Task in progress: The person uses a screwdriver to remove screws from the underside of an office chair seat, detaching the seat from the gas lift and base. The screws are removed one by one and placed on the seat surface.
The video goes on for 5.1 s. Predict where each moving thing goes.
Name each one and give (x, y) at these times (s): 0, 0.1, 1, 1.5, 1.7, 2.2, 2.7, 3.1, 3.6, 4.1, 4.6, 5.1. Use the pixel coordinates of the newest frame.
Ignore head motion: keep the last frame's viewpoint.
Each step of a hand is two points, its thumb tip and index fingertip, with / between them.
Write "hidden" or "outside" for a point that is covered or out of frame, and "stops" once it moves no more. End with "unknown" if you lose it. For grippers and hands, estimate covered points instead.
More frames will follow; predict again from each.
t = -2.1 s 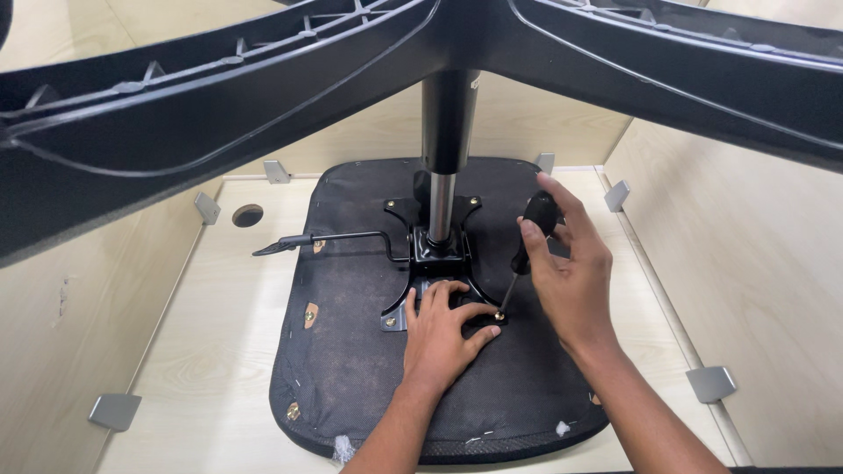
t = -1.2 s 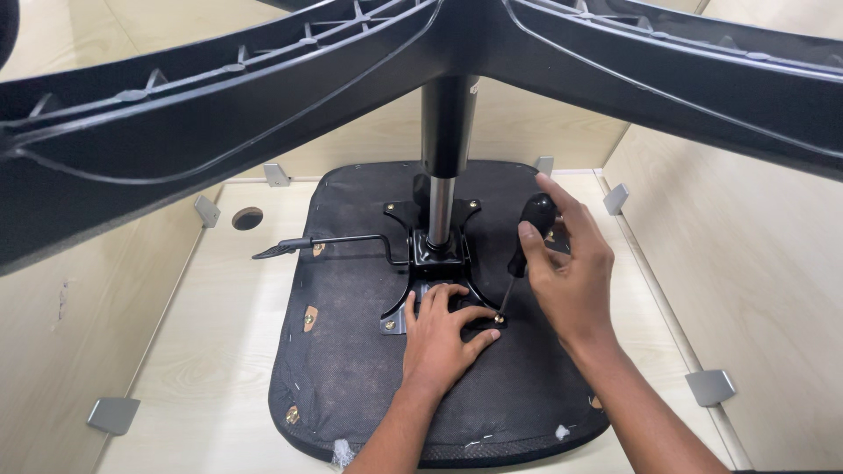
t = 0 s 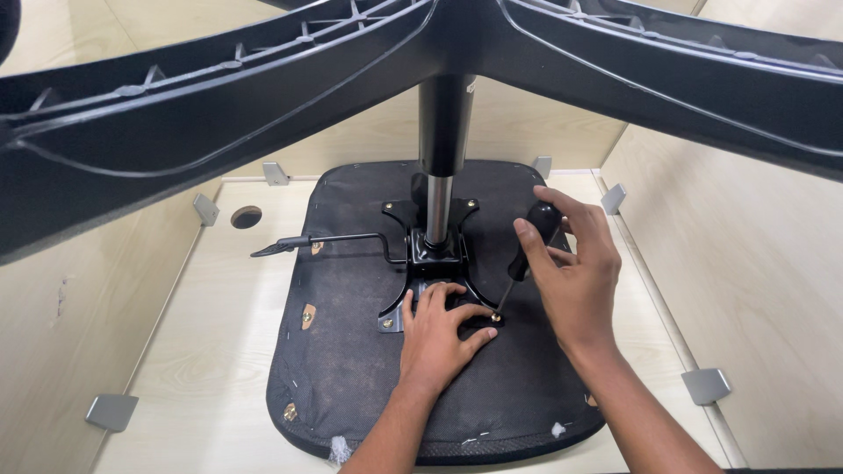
right hand: (521, 225)/(537, 192) (534, 222)/(556, 175) (519, 231)/(530, 189) (509, 230)/(532, 188) (521, 225)/(535, 181) (528, 221)/(544, 173) (524, 225)/(531, 184) (530, 229)/(537, 190) (521, 225)/(546, 184) (533, 222)/(540, 196) (521, 229)/(550, 183) (533, 227)/(541, 195)

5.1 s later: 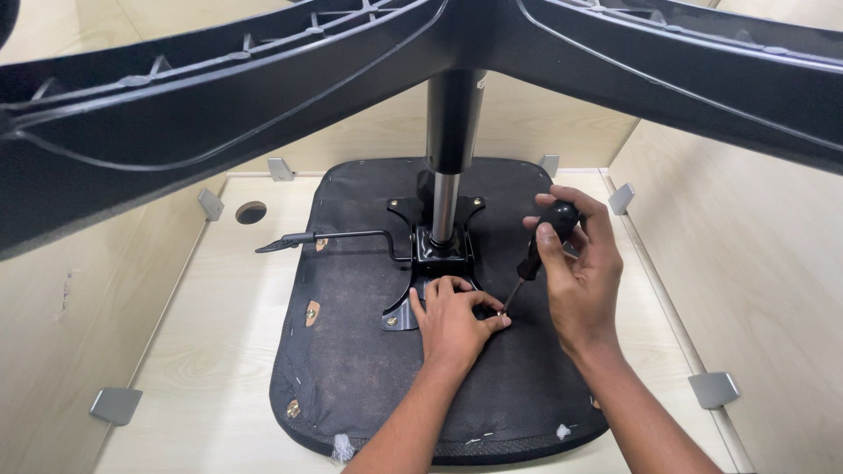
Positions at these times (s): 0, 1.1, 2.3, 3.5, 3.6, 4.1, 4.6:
right hand: (543, 226)/(552, 195) (554, 219)/(574, 190) (544, 214)/(550, 183) (515, 223)/(533, 184) (525, 221)/(548, 169) (546, 217)/(551, 187) (545, 221)/(574, 165)

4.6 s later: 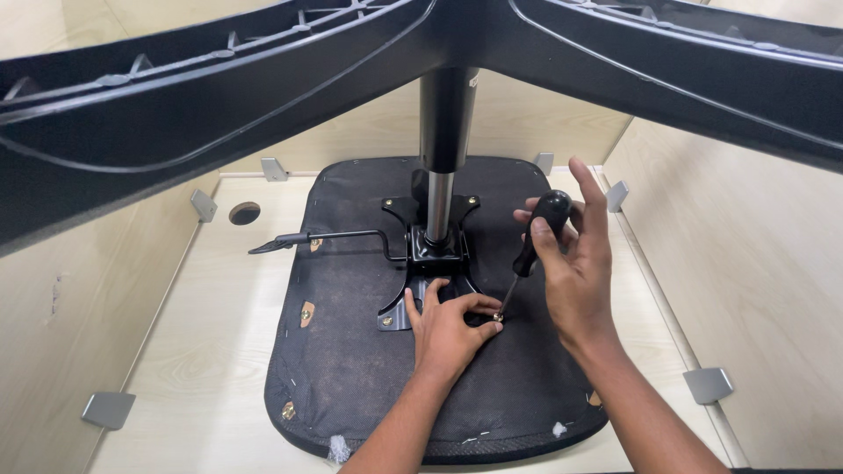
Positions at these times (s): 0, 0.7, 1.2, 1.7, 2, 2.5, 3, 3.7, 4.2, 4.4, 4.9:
black-handled screwdriver: (526, 255) (520, 259) (523, 258) (526, 269) (544, 272) (546, 272) (544, 272) (547, 274) (550, 315) (546, 338) (545, 341)
right hand: (538, 220)/(567, 164) (536, 214)/(529, 184) (537, 215)/(532, 187) (535, 229)/(534, 195) (560, 224)/(562, 194) (567, 225)/(570, 195) (564, 225)/(567, 195) (565, 227)/(572, 198) (552, 241)/(544, 222) (528, 263)/(518, 252) (530, 272)/(522, 257)

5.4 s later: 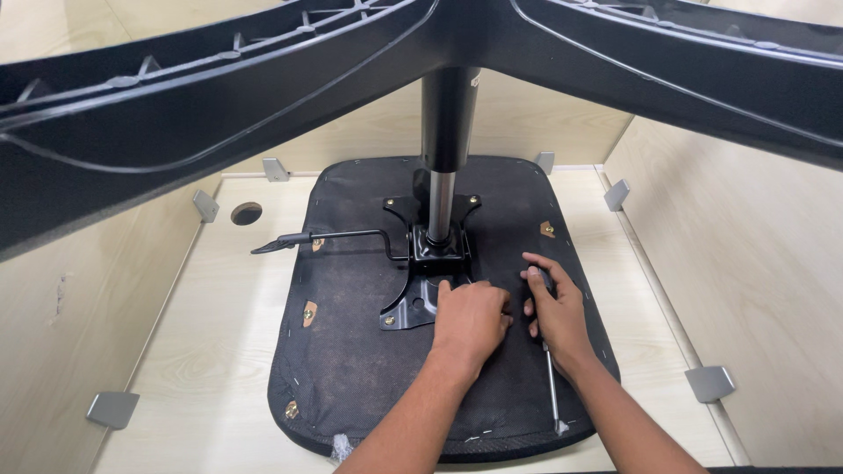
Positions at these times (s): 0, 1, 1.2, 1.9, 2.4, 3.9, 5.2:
black-handled screwdriver: (547, 341) (545, 340) (545, 339) (545, 339) (546, 340) (544, 336) (440, 268)
brass screw: hidden (501, 314) hidden hidden hidden (457, 329) (457, 329)
left hand: (509, 318)/(503, 311) (507, 321)/(496, 314) (508, 317)/(492, 315) (515, 299)/(486, 319) (507, 321)/(498, 314) (419, 326)/(397, 301) (392, 325)/(382, 321)
right hand: (530, 270)/(523, 257) (528, 272)/(523, 257) (528, 271)/(523, 259) (526, 270)/(521, 256) (527, 270)/(523, 257) (529, 271)/(536, 251) (453, 236)/(477, 201)

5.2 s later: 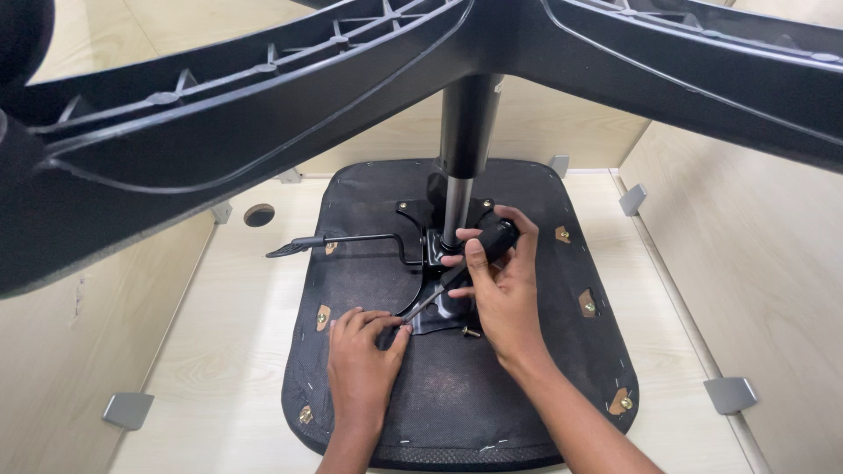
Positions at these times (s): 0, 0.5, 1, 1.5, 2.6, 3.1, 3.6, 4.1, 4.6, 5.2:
black-handled screwdriver: (456, 274) (438, 280) (432, 281) (410, 277) (407, 282) (405, 283) (400, 286) (401, 281) stops
left hand: (405, 329)/(394, 325) (407, 330)/(396, 327) (403, 332)/(400, 322) (407, 329)/(397, 323) (411, 332)/(394, 323) (411, 335)/(393, 325) (410, 332)/(393, 323) (411, 334)/(388, 318) (417, 334)/(384, 311) (428, 337)/(384, 300)
right hand: (470, 242)/(494, 206) (435, 256)/(459, 216) (411, 269)/(444, 225) (389, 260)/(398, 213) (388, 262)/(385, 227) (388, 250)/(380, 225) (374, 270)/(369, 235) (379, 267)/(379, 223) (390, 262)/(386, 217) (397, 255)/(392, 213)

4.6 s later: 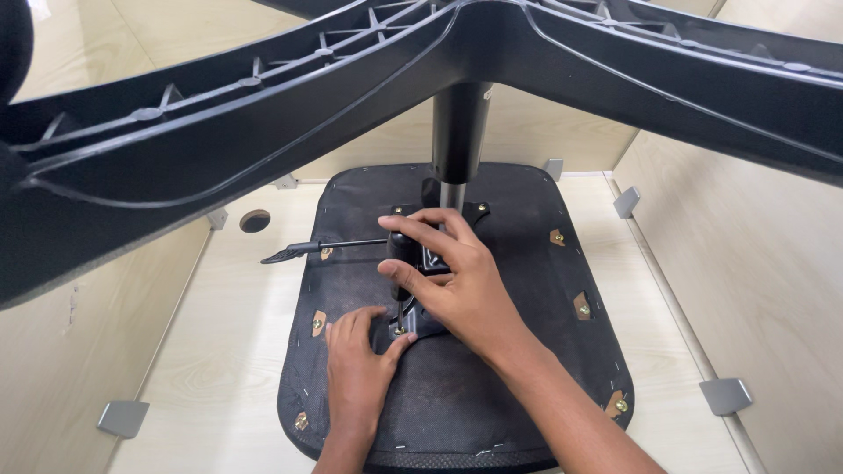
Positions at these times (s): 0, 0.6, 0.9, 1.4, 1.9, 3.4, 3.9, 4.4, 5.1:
right hand: (385, 267)/(380, 222) (391, 260)/(386, 217) (386, 268)/(388, 218) (406, 253)/(390, 215) (400, 259)/(399, 211) (395, 261)/(395, 234) (415, 241)/(402, 196) (401, 256)/(388, 212) (388, 263)/(381, 222)

